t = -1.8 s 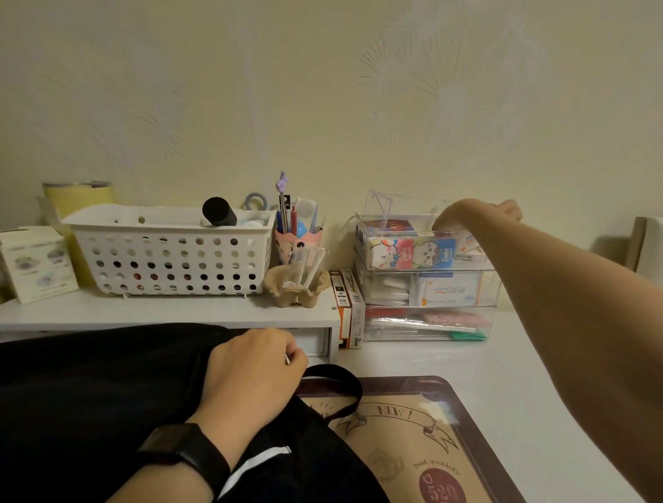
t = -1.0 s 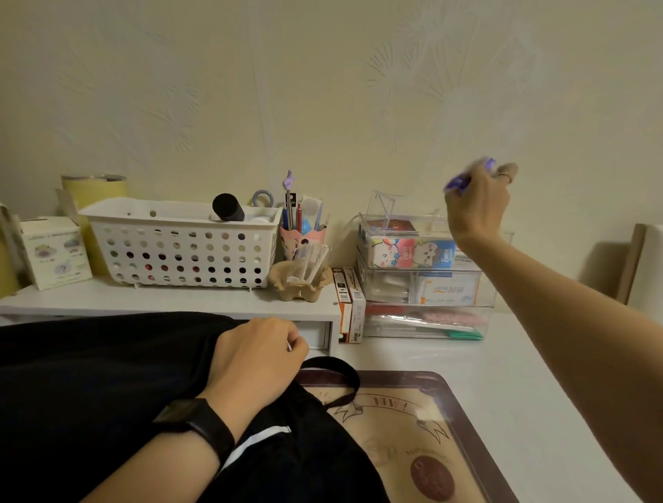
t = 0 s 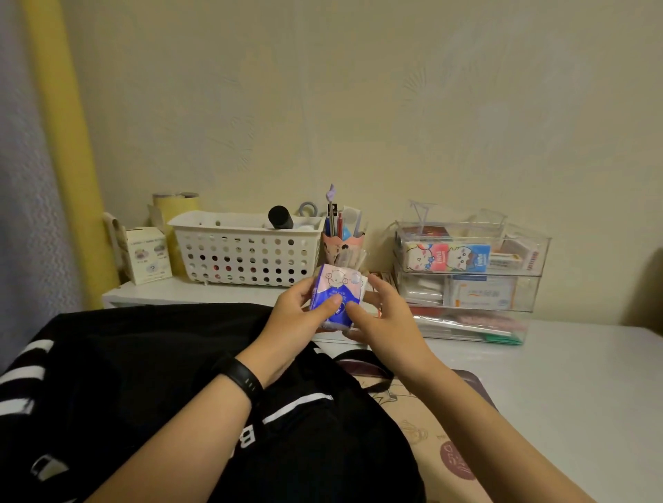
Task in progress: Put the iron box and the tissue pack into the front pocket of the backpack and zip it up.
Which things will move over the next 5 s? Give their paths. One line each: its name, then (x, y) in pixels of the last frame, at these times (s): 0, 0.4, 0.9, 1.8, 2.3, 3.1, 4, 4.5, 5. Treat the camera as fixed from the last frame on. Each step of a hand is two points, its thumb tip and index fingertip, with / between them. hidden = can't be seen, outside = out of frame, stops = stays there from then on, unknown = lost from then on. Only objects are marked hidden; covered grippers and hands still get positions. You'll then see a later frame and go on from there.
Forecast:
purple and white tissue pack: (338, 296) (343, 302) (322, 300) (221, 444) hidden hidden hidden hidden hidden
black backpack: (207, 420) (207, 420) (207, 420) outside outside outside outside outside outside
left hand: (339, 297)/(333, 275) (304, 268)/(349, 290) (316, 282)/(318, 265) (181, 360)/(171, 355) (189, 354)/(180, 351) (169, 393)/(165, 383) outside/(29, 392) outside/(55, 455) (161, 450)/(120, 444)
right hand: (346, 298)/(358, 266) (362, 320)/(347, 291) (316, 305)/(324, 278) (228, 448)/(230, 397) (270, 413)/(262, 401) (247, 434)/(250, 413) (14, 488)/(79, 431) (38, 449)/(67, 438) (109, 390)/(150, 420)

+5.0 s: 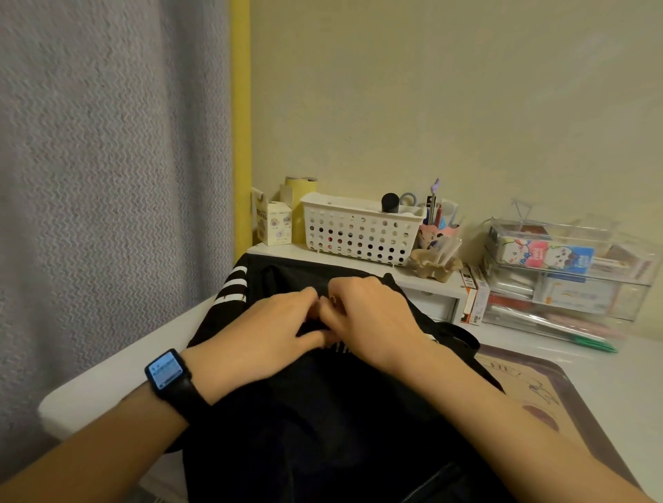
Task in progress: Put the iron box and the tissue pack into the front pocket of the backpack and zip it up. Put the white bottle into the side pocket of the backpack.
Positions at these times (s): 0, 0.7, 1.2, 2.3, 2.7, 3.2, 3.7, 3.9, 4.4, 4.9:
black backpack: (331, 394) (345, 372) (346, 368) (304, 402) (289, 411) (299, 376) (301, 353) (299, 359) (300, 382) (315, 383)
white bottle with black cap: (391, 205) (391, 205) (391, 205) (391, 205) (391, 205) (391, 205) (397, 197) (425, 192) (454, 342) (459, 370)
left hand: (338, 336)/(317, 326) (340, 295)/(306, 324) (316, 305)/(304, 327) (313, 302)/(272, 326) (379, 300)/(360, 288) (382, 282)/(367, 283) (379, 281)/(365, 285) (377, 279)/(363, 284) (417, 316)/(413, 317) (459, 409)/(435, 405)
right hand: (317, 291)/(341, 313) (405, 281)/(427, 302) (428, 297)/(447, 319) (436, 344)/(442, 371) (416, 358)/(438, 388) (379, 210)/(395, 189) (405, 181)/(411, 186) (455, 189)/(452, 197) (489, 348)/(473, 342) (458, 375)/(443, 374)

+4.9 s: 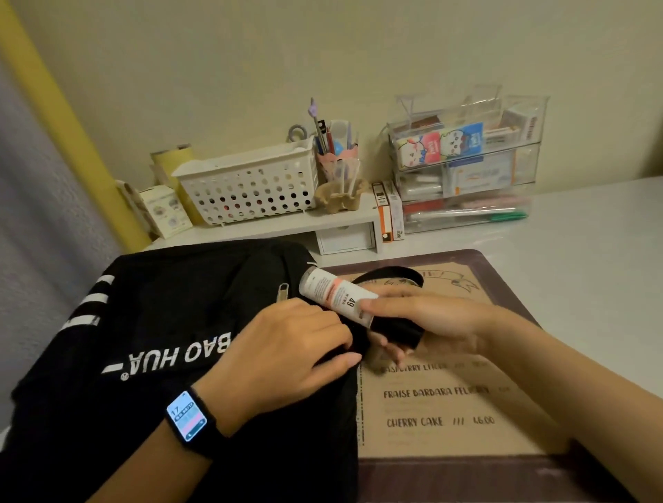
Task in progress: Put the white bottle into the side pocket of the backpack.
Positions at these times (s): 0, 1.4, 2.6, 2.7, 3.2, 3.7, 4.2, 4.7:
black backpack: (192, 389) (202, 395) (200, 392) (200, 395) (188, 393) (183, 395) (184, 398) (182, 407)
white bottle with black cap: (357, 305) (322, 318) (328, 324) (328, 322) (304, 308) hidden hidden hidden
left hand: (358, 348)/(343, 350) (301, 281)/(290, 335) (312, 275)/(294, 332) (313, 275)/(297, 334) (297, 248)/(278, 314) (293, 237)/(277, 308) (293, 251)/(270, 320) (290, 245)/(275, 313)
right hand: (356, 311)/(344, 316) (324, 344)/(328, 298) (348, 365)/(327, 309) (342, 362)/(317, 307) (320, 359)/(283, 305) (283, 323)/(286, 322) (312, 309)/(305, 300) (321, 310)/(324, 293)

